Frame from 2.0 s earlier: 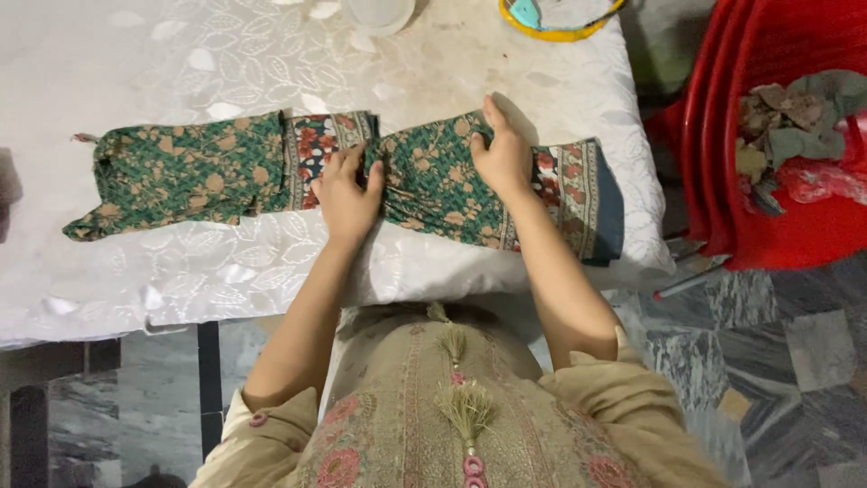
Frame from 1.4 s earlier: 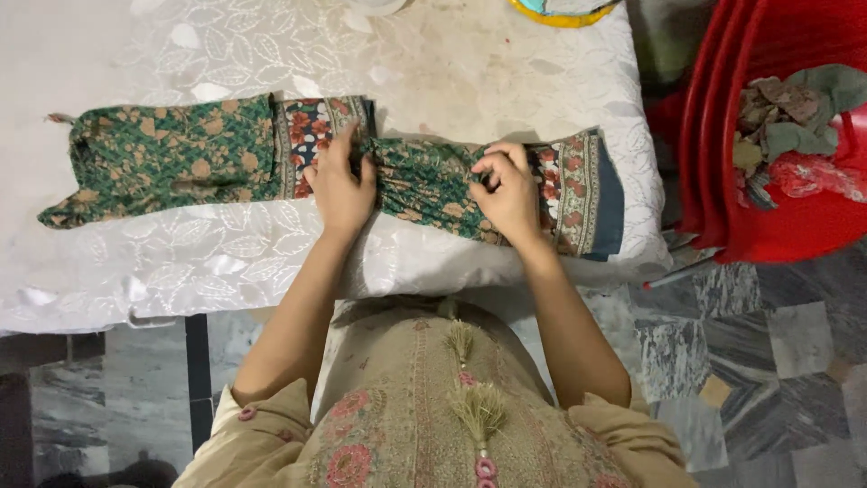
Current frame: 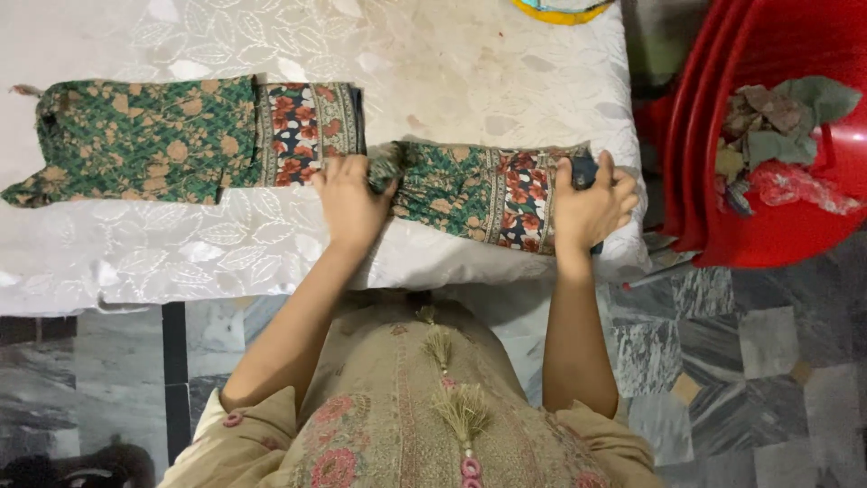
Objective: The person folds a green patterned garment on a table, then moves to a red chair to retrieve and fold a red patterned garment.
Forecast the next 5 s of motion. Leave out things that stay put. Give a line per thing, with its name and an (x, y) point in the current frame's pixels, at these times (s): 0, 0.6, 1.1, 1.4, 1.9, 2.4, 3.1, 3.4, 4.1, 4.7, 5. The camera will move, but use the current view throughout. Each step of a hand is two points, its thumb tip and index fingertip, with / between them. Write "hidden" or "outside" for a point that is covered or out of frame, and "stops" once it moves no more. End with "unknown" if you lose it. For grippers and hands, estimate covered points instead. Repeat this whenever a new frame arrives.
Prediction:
green floral trousers: (481, 194) (444, 196) (323, 148) (325, 161) (347, 152) (348, 147) (354, 156) (356, 157) (359, 153) (355, 160) (358, 161)
left hand: (396, 184)/(372, 166) (336, 179)/(312, 164) (213, 119)/(183, 105) (218, 136)/(193, 135) (248, 138)/(218, 127) (248, 138)/(189, 106) (316, 143)/(323, 128) (318, 148)/(325, 135) (317, 145)/(324, 134) (323, 151)/(329, 139) (323, 152)/(329, 141)
right hand: (561, 164)/(601, 157) (565, 162)/(579, 175) (437, 123)/(455, 126) (440, 128)/(458, 133) (446, 110)/(480, 102) (470, 149)/(503, 109) (455, 141)/(435, 87) (457, 136)/(467, 121) (477, 129)/(482, 114) (460, 123)/(480, 97) (459, 136)/(463, 114)

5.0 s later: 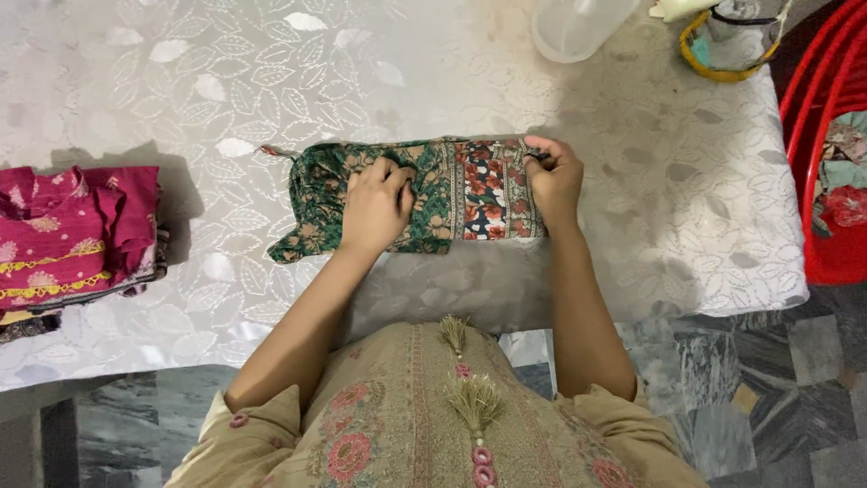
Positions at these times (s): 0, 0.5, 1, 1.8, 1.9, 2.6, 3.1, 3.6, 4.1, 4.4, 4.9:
green floral trousers: (433, 191) (434, 192) (437, 193) (431, 191) (432, 189) (412, 197) (383, 198) (382, 191) (375, 188) stops
green floral shirt: (417, 237) (417, 237) (417, 237) (417, 237) (417, 237) (382, 229) (364, 230) (374, 217) (364, 215) stops
left hand: (407, 187)/(411, 175) (407, 187)/(411, 175) (419, 179)/(419, 163) (415, 184)/(419, 157) (414, 185)/(421, 158) (473, 214)/(461, 158) (466, 216)/(462, 158) (461, 210)/(451, 171) (447, 226)/(448, 189) (400, 219)/(403, 209) (414, 198)/(409, 163)
right hand: (527, 160)/(530, 139) (535, 163)/(534, 151) (513, 151)/(523, 148) (500, 158)/(522, 141) (517, 156)/(533, 145) (507, 158)/(539, 170) (471, 141)/(495, 130) (443, 153)/(438, 139) (430, 169)/(432, 135) (418, 177)/(433, 135) (445, 174)/(473, 143)

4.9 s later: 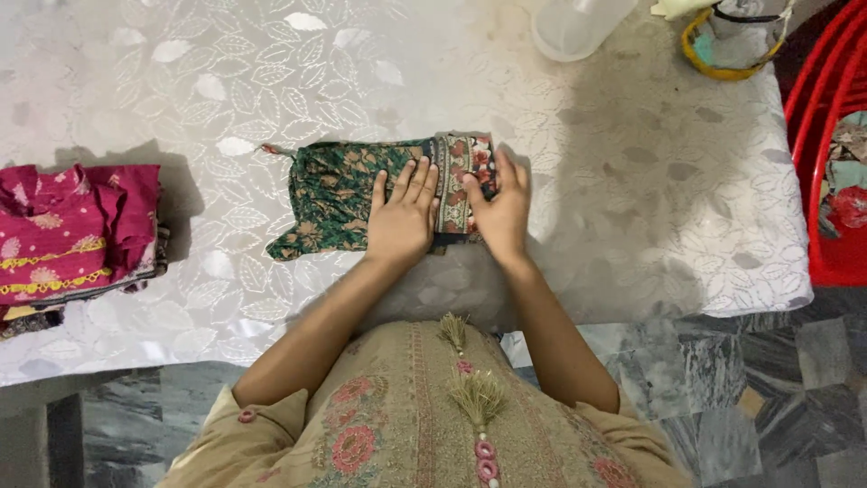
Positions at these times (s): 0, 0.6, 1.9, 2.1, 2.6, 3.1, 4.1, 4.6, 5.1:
green floral trousers: (393, 190) (388, 187) (370, 185) (375, 183) (420, 189) (446, 193) hidden hidden hidden
green floral shirt: (386, 210) (388, 204) (377, 190) (388, 185) (429, 191) (463, 191) (412, 184) (410, 183) (377, 197)
left hand: (435, 200)/(431, 165) (429, 207)/(430, 169) (372, 190)/(367, 153) (373, 188)/(369, 150) (415, 209)/(416, 164) (452, 219)/(442, 170) (382, 181)/(387, 148) (404, 200)/(401, 159) (361, 202)/(334, 173)
right hand: (466, 178)/(496, 148) (438, 175)/(438, 164) (392, 188)/(400, 150) (395, 189)/(435, 143) (441, 190)/(444, 179) (491, 162)/(484, 166) (410, 183)/(417, 151) (445, 164)/(440, 168) (405, 184)/(389, 185)

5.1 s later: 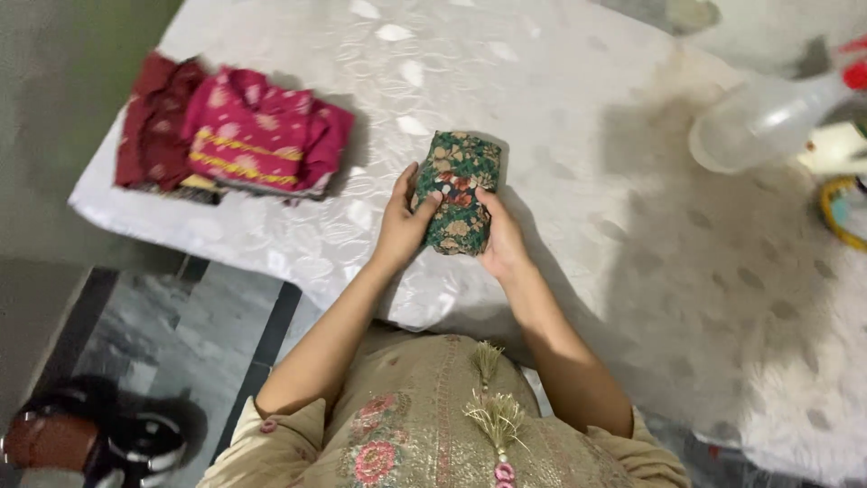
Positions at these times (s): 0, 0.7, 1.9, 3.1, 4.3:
green floral shirt: (458, 192) (397, 221) (358, 274) hidden hidden
left hand: (437, 194)/(418, 161) (369, 235)/(370, 239) (527, 325)/(531, 291) (720, 473)/(757, 465) (730, 402)/(749, 391)
right hand: (480, 190)/(462, 187) (421, 218)/(416, 206) (552, 330)/(560, 308) outside/(765, 477) (789, 446)/(798, 427)

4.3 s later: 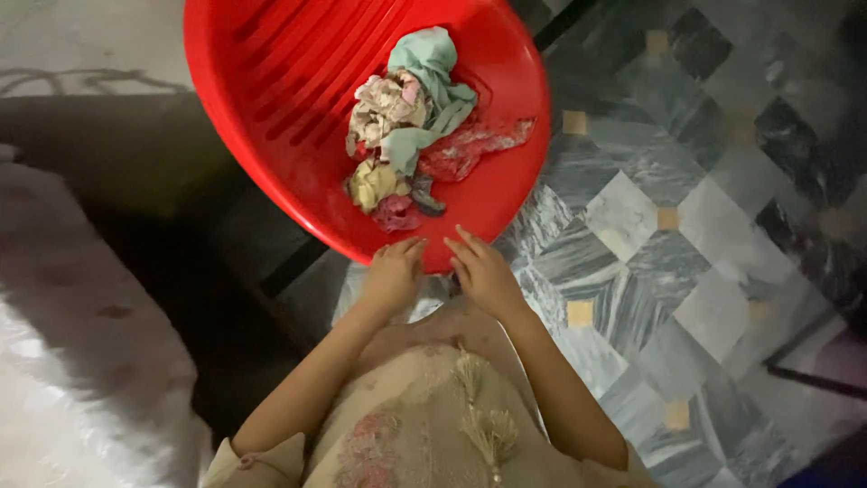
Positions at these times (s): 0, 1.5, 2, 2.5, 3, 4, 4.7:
red patterned trousers: (467, 146) (467, 146) (467, 146) (467, 146) (424, 128) (425, 203) (331, 367)
red patterned shirt: hidden (425, 189) (414, 209) (395, 205) (357, 207) (503, 109) (503, 109)
left hand: (417, 266)/(422, 242) (429, 202)/(426, 186) (373, 197)/(374, 196) (338, 196)/(336, 181) (414, 229)/(406, 216) (420, 237)/(407, 206) (348, 240)/(342, 242)
right hand: (454, 261)/(449, 240) (454, 189)/(467, 144) (453, 217)/(448, 210) (452, 227)/(444, 205) (444, 211)/(434, 200) (444, 211)/(438, 217) (402, 203)/(388, 195)

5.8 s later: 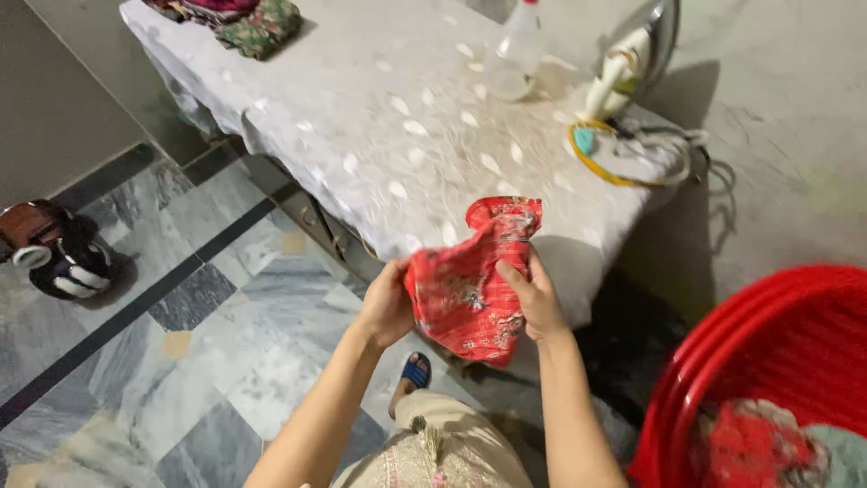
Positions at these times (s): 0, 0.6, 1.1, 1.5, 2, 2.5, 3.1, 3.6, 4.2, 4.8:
red patterned trousers: (471, 285) (463, 214) (478, 103) (456, 94) (434, 99) (426, 97) (433, 99) (421, 121) (410, 100) (441, 143)
left hand: (413, 258)/(445, 252) (403, 226)/(418, 192) (416, 119)/(417, 99) (418, 133)/(432, 115) (420, 138)/(430, 125) (414, 123)/(415, 122) (407, 111)/(413, 110) (403, 126)/(409, 123) (391, 87)/(399, 85) (415, 153)/(420, 143)
right hand: (501, 266)/(503, 238) (481, 209)/(484, 187) (527, 111)/(575, 84) (420, 136)/(435, 122) (425, 136)/(437, 118) (432, 139)/(436, 121) (461, 127)/(454, 129) (466, 142)/(457, 136) (442, 135)/(465, 132) (478, 170)/(482, 160)

